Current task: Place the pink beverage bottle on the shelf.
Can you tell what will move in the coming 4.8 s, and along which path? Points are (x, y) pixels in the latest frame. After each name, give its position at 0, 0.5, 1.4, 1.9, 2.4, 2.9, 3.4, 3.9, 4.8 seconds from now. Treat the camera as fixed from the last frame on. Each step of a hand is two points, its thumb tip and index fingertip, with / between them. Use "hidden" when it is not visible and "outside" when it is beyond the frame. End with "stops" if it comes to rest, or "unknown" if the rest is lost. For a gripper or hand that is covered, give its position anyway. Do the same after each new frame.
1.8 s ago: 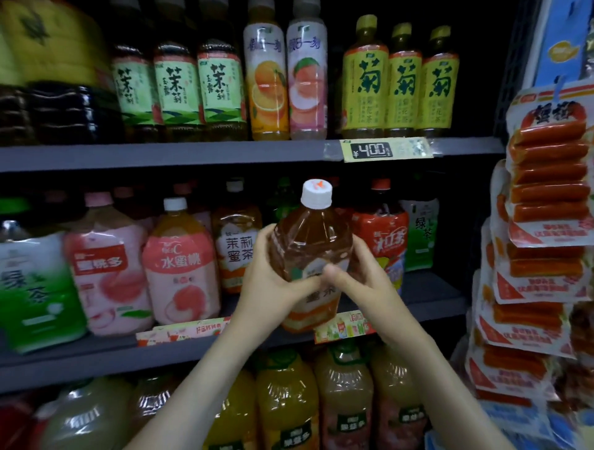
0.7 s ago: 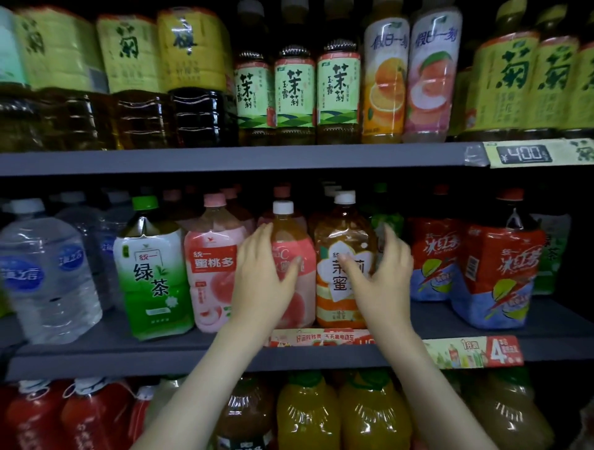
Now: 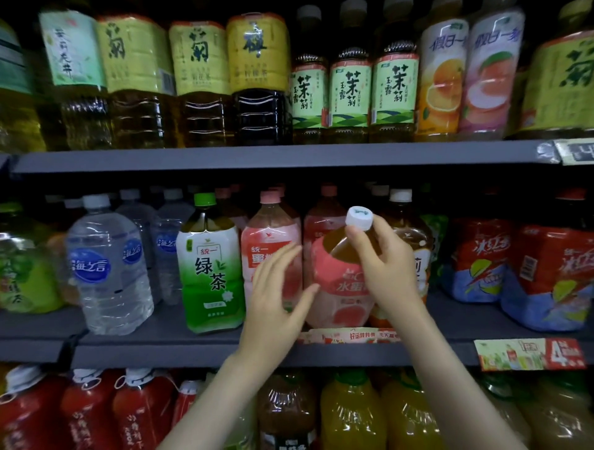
pink peach drink bottle with white cap: (342, 276) (324, 269) (290, 273) (307, 275) (331, 273) stops
green tea bottle with green and white label: (211, 271) (215, 266) (165, 283) (169, 310) (220, 318) (352, 336) (549, 301) outside outside
left hand: (320, 282)/(302, 241) (226, 260)/(187, 225) (156, 274)/(135, 238) (163, 296)/(160, 258) (218, 299)/(209, 266) (362, 329)/(347, 281) outside/(582, 260) outside outside
right hand: (349, 227)/(343, 225) (331, 220)/(345, 194) (194, 245)/(196, 217) (313, 212)/(337, 192) (203, 239)/(215, 241) (365, 244)/(352, 259) (588, 326)/outside outside outside

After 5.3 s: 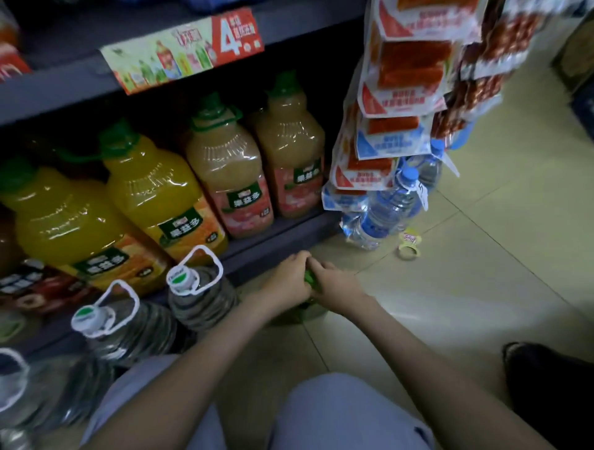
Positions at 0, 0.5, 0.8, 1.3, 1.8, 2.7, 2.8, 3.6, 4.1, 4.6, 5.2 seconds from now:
green grape drink bottle: (310, 292) (303, 254) (243, 146) outside outside outside outside outside stops
left hand: (309, 280)/(312, 254) (316, 269)/(296, 211) (270, 165)/(222, 83) outside outside outside outside unknown
right hand: (303, 286)/(305, 257) (293, 204)/(315, 199) (238, 120)/(269, 37) outside outside outside outside unknown

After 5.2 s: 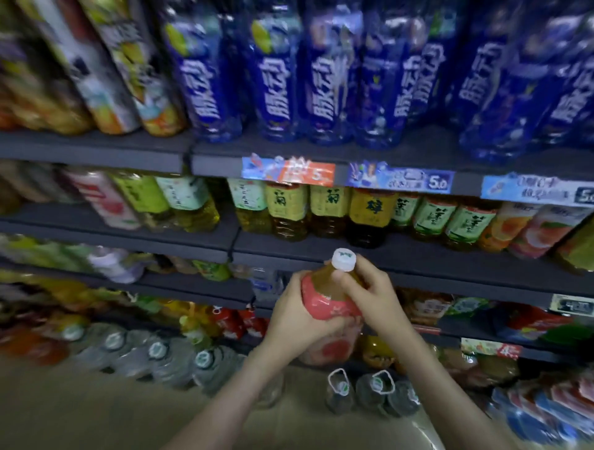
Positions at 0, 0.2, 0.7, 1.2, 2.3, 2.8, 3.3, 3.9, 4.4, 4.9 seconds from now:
pink peach drink bottle with white cap: (331, 311) (281, 311) (140, 349) (14, 313) (69, 243) (64, 236) (60, 237) (78, 259) (103, 308) (112, 330)
pink peach drink bottle with pink cap: (104, 198) (104, 198) (104, 198) (104, 198) (121, 190) (110, 197) (109, 188) (96, 189) stops
left hand: (354, 320)/(319, 273) (298, 318)/(261, 277) (123, 358)/(88, 314) outside (12, 231)/(42, 219) (8, 223)/(35, 209) (3, 208)/(35, 209) (7, 250)/(40, 217) (63, 291)/(89, 273) (77, 310)/(105, 301)
right hand: (331, 271)/(326, 264) (267, 261)/(261, 258) (35, 359)/(70, 289) outside (101, 201)/(135, 189) (88, 207)/(124, 195) (83, 199)/(126, 181) (21, 271)/(70, 243) (51, 310)/(92, 295) (76, 315)/(111, 304)

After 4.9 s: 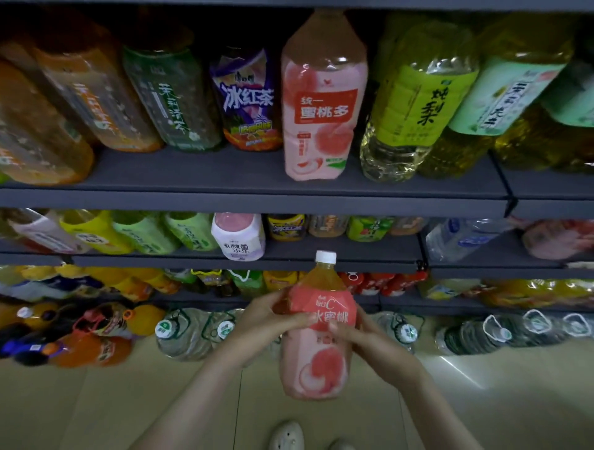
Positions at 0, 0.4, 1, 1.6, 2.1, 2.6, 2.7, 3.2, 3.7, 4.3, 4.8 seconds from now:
pink peach drink bottle with white cap: (318, 331) (376, 329) (510, 346) (456, 358) (421, 334) (438, 322) (432, 320) (433, 273) (255, 179) (226, 126) (228, 127)
left hand: (323, 320)/(313, 295) (386, 341)/(375, 290) (535, 367)/(500, 293) (437, 314)/(426, 319) (457, 293)/(387, 281) (429, 290)/(420, 302) (439, 306)/(419, 300) (429, 318)/(399, 223) (238, 217)/(217, 116) (211, 140)/(184, 88) (216, 155)/(189, 106)
right hand: (324, 329)/(323, 298) (378, 352)/(379, 307) (507, 372)/(501, 306) (481, 331)/(438, 327) (447, 292)/(414, 302) (458, 307)/(410, 299) (447, 311)/(410, 293) (436, 333)/(441, 231) (254, 208)/(275, 136) (245, 153)/(260, 124) (226, 155)/(258, 138)

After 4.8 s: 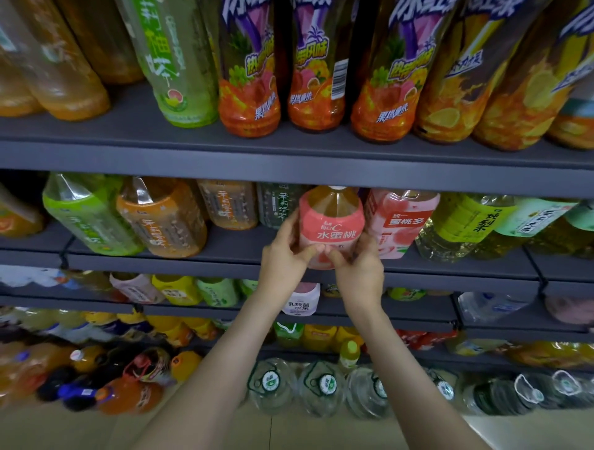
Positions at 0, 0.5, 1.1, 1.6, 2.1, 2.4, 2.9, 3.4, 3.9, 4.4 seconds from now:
pink peach drink bottle with white cap: (330, 225) (330, 242) (332, 294) (411, 420) outside outside hidden hidden hidden hidden
white and purple yogurt drink bottle: (303, 299) (303, 299) (303, 299) (303, 299) (303, 299) (303, 299) (303, 299) (303, 292) (298, 282) (298, 283)
left hand: (323, 247)/(301, 209) (323, 264)/(298, 221) (343, 321)/(306, 259) outside/(399, 384) outside/(389, 442) outside (392, 444)/(394, 438) (327, 321)/(305, 308) (320, 297)/(281, 286) (320, 300)/(282, 286)
right hand: (328, 246)/(350, 233) (326, 265)/(348, 239) (338, 321)/(354, 277) (413, 402)/(424, 393) outside outside (397, 444)/(399, 445) (359, 333)/(370, 325) (314, 309)/(320, 289) (312, 302)/(319, 284)

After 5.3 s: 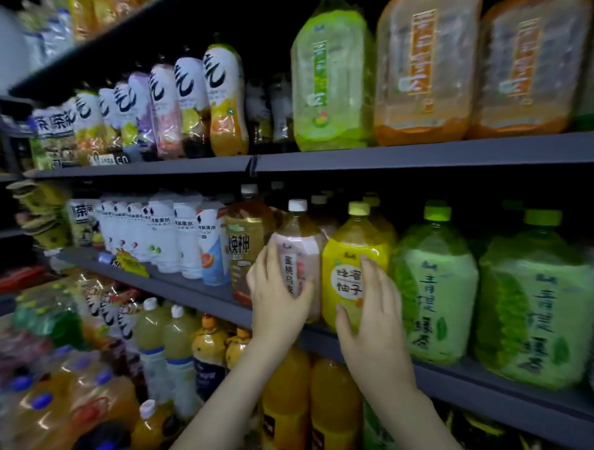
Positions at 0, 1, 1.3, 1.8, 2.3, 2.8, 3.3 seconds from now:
left hand: (308, 274)/(272, 235) outside unknown
right hand: (335, 302)/(358, 250) outside unknown

